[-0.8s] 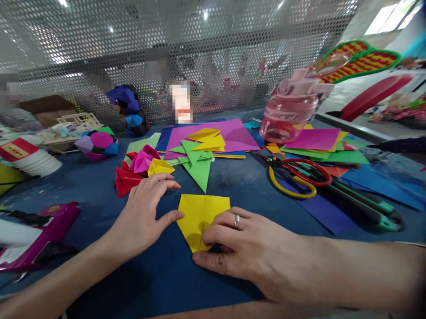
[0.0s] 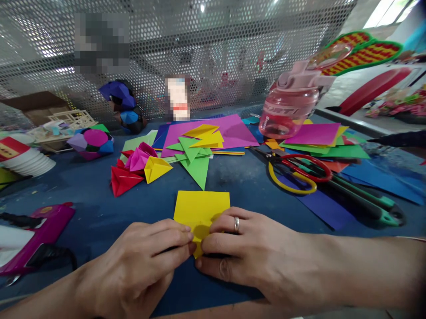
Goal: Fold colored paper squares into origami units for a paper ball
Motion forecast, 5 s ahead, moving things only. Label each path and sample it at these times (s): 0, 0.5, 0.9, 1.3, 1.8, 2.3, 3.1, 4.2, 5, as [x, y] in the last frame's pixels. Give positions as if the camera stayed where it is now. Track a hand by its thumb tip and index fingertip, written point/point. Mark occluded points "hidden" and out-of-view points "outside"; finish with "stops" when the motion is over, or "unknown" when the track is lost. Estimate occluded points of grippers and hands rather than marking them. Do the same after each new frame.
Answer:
yellow folded paper: [200, 218] [200, 217] [201, 219] [199, 217] [199, 217] [199, 219] [200, 221] [210, 237] [204, 236]
left hand: [172, 257]/[198, 258] [168, 259]/[195, 254] [167, 238]/[186, 229] [171, 270]/[196, 266] [170, 261]/[190, 253] [165, 235]/[180, 232] [164, 218]/[180, 209] [177, 242]/[203, 240] [187, 302]/[216, 283]
right hand: [223, 317]/[202, 271] outside/[191, 260] outside/[194, 264] outside/[194, 263] [221, 318]/[193, 261] outside/[192, 264] [228, 240]/[199, 232] [230, 251]/[231, 257] [214, 251]/[225, 245]

